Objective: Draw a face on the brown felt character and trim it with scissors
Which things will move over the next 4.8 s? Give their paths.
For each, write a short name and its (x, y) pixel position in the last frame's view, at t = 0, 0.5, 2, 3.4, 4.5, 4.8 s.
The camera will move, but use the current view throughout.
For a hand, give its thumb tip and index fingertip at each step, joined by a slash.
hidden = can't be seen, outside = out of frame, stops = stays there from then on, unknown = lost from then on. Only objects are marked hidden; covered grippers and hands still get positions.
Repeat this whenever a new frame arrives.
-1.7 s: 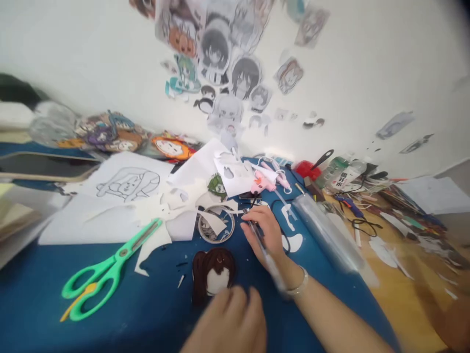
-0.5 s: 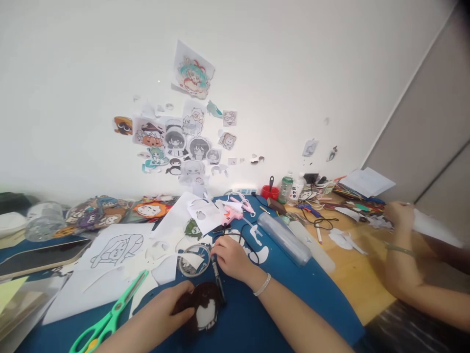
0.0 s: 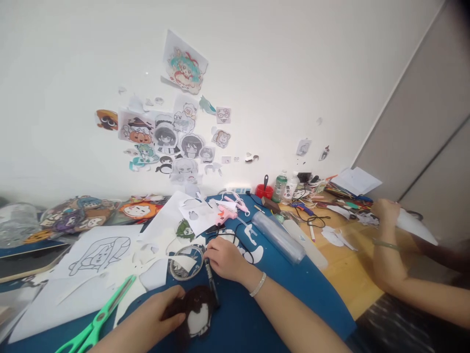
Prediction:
brown felt character head: (195, 312) (188, 292) (185, 269) (191, 305) (187, 308) (187, 308)
white felt scrap with cut-outs: (143, 261) (143, 261) (143, 261) (143, 261) (149, 247) (149, 251)
left hand: (181, 315)/(181, 313) (184, 291)/(181, 293) (181, 271)/(182, 268) (179, 302)/(183, 300) (149, 271)/(162, 246) (147, 278)/(164, 249)
right hand: (212, 256)/(205, 261) (209, 261)/(202, 265) (202, 264)/(201, 263) (207, 249)/(201, 245) (201, 243)/(193, 241) (201, 244)/(194, 242)

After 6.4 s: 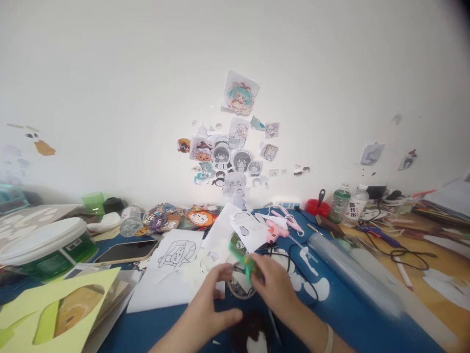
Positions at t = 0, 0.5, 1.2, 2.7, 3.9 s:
brown felt character head: (251, 333) (257, 340) (224, 267) (224, 277) (227, 280)
green scissors: (246, 265) (263, 249) (265, 255) (252, 313) (249, 312)
left hand: (238, 320)/(236, 275) outside/(262, 322) (226, 286)/(221, 272) (219, 280)/(215, 258) (224, 293)/(217, 253)
right hand: (255, 273)/(245, 259) (263, 257)/(261, 244) (257, 262)/(254, 253) (253, 335)/(230, 319) (244, 336)/(239, 316)

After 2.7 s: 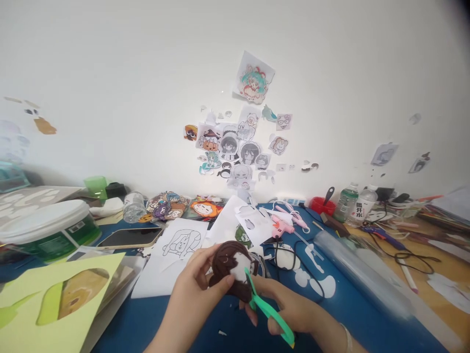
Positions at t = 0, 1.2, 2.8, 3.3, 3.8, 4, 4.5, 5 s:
brown felt character head: (232, 269) (236, 272) (245, 272) (243, 268) (243, 273) (243, 272) (241, 268) (238, 268)
left hand: (229, 272)/(223, 248) (235, 285)/(225, 244) (240, 279)/(231, 256) (234, 276)/(225, 261) (235, 273)/(225, 271) (233, 272)/(223, 267) (233, 271)/(222, 273) (238, 275)/(220, 283)
right hand: (269, 332)/(240, 311) (255, 330)/(247, 308) (257, 348)/(239, 282) (255, 337)/(246, 311) (255, 345)/(239, 300) (255, 344)/(241, 303) (256, 338)/(247, 310) (261, 331)/(253, 309)

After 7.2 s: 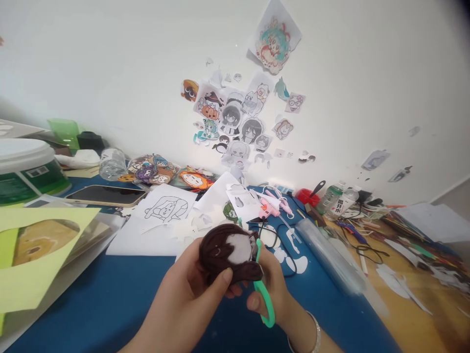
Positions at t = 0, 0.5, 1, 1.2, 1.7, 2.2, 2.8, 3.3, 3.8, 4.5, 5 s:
brown felt character head: (228, 253) (223, 248) (215, 244) (225, 254) (223, 258) (224, 263) (221, 262) (214, 244) (217, 244) (219, 252) (216, 253)
green scissors: hidden (263, 289) (260, 270) (265, 259) (261, 261) (262, 261) (257, 272) (256, 271) (242, 281) stops
left hand: (237, 264)/(228, 243) (227, 253)/(222, 236) (230, 255)/(215, 232) (238, 264)/(227, 240) (230, 262)/(220, 247) (246, 287)/(215, 236) (246, 285)/(205, 224) (234, 255)/(195, 210) (228, 255)/(207, 216) (222, 256)/(214, 225) (225, 259)/(203, 231)

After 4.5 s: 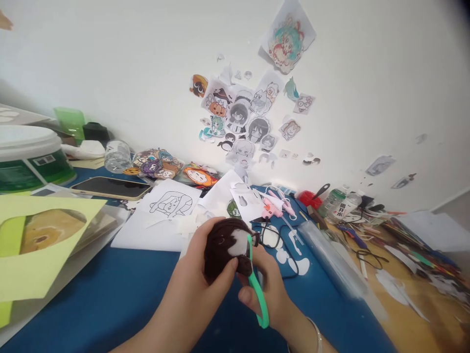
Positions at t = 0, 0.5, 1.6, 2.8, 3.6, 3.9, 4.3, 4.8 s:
brown felt character head: (228, 249) (226, 250) (225, 263) (227, 267) (223, 268) (229, 260) (231, 255) (227, 257)
green scissors: (256, 281) (253, 280) (255, 290) (254, 280) (268, 261) (275, 254) stops
left hand: (230, 253)/(223, 222) (235, 257)/(212, 227) (233, 257)/(227, 245) (233, 260)/(227, 245) (237, 260)/(228, 243) (238, 260)/(236, 247) (242, 251)/(233, 238) (239, 255)/(236, 242)
right hand: (241, 298)/(232, 270) (237, 302)/(233, 279) (238, 313)/(229, 276) (236, 315)/(233, 285) (256, 287)/(247, 259) (253, 271)/(251, 252) (247, 267)/(249, 246) (254, 263)/(255, 255)

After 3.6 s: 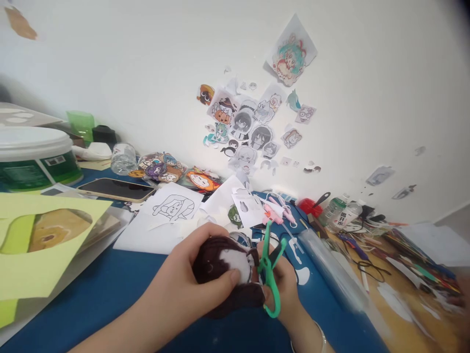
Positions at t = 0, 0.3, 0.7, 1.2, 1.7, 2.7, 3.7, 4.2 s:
brown felt character head: (226, 273) (231, 265) (233, 260) (229, 263) (230, 257) (227, 252) stops
green scissors: (269, 268) (276, 261) (273, 259) (276, 261) (263, 260) (257, 293) (256, 288) (256, 286)
left hand: (240, 265)/(232, 247) (240, 265)/(238, 252) (244, 256)/(235, 244) (241, 260)/(237, 248) (242, 251)/(233, 241) (238, 249)/(229, 240) (237, 246)/(228, 237) (235, 245)/(225, 235)
right hand: (257, 293)/(248, 265) (254, 277)/(252, 258) (248, 273)/(250, 252) (255, 269)/(256, 262) (238, 280)/(238, 261) (253, 314)/(231, 294) (249, 306)/(233, 294) (246, 310)/(235, 288)

